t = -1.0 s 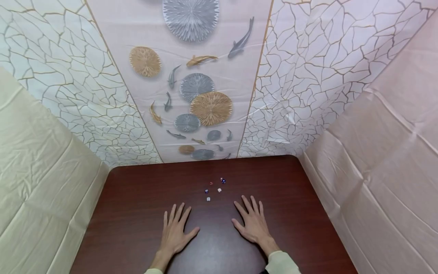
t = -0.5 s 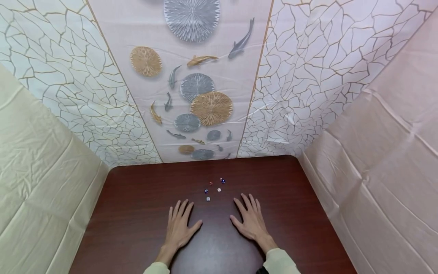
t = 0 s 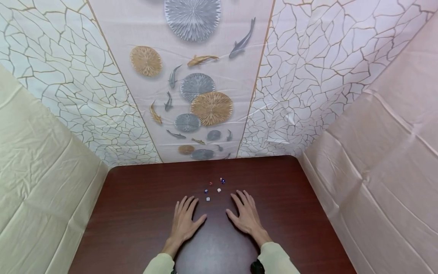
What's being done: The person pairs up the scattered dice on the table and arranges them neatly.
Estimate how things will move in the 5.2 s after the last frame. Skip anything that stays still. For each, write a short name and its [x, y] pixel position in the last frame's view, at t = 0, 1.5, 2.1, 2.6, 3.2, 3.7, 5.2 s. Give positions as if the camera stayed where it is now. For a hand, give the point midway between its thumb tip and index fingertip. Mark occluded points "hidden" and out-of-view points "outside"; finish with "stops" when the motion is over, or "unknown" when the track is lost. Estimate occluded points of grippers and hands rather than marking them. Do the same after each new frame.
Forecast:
white die: [219, 190] [219, 190] [219, 190] [219, 190] [220, 189] [223, 195] [217, 220]
left hand: [207, 206] [212, 197] stops
right hand: [234, 201] [225, 190] [223, 190] [223, 190] [224, 190] [227, 195] [222, 219]

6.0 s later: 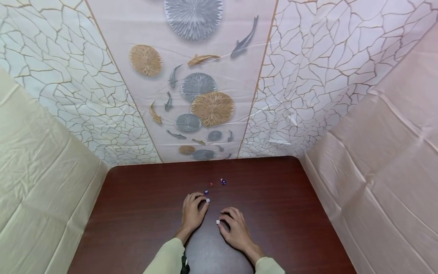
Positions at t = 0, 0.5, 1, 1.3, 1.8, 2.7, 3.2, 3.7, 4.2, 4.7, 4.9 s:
white die: [208, 200] [207, 203] [208, 216] [208, 223] [213, 223] stops
left hand: [212, 200] [211, 203] [213, 215] [213, 222] [216, 222] stops
right hand: [223, 221] [223, 221] [223, 221] [222, 221] [223, 221] [222, 220] [222, 221] [223, 220] [229, 209] [233, 191] [233, 187]

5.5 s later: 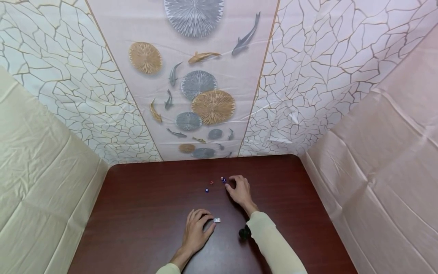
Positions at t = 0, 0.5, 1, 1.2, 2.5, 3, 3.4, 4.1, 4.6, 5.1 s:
blue die: [224, 180] [224, 180] [224, 180] [224, 180] [226, 193] [223, 203] [220, 209] [218, 211] stops
right hand: [232, 181] [229, 180] [229, 180] [229, 180] [230, 192] [227, 202] [224, 208] stops

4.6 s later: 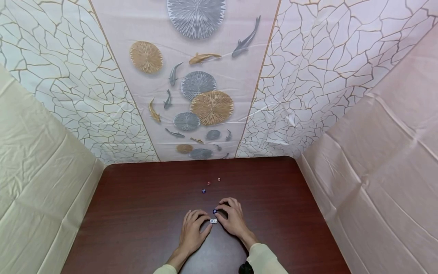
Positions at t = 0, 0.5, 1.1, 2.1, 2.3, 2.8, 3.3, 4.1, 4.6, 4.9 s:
blue die: [204, 191] [204, 191] [204, 191] [204, 191] [204, 191] [204, 191] [204, 191] [203, 198] [208, 210] [210, 213]
left hand: [216, 221] [216, 220] [213, 217] [206, 195] [206, 193] [207, 191] [208, 191] [208, 198] [213, 210] [214, 212]

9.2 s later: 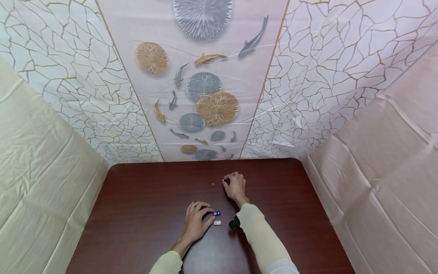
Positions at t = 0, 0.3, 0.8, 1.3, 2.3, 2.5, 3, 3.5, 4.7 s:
small red die: [223, 180] [223, 183] [220, 198] [219, 204] stops
left hand: [220, 213] [220, 213] [219, 213] [219, 213] [220, 213] [219, 213] [213, 206] [214, 192] [218, 185]
right hand: [227, 180] [227, 183] [225, 196] [223, 204] stops

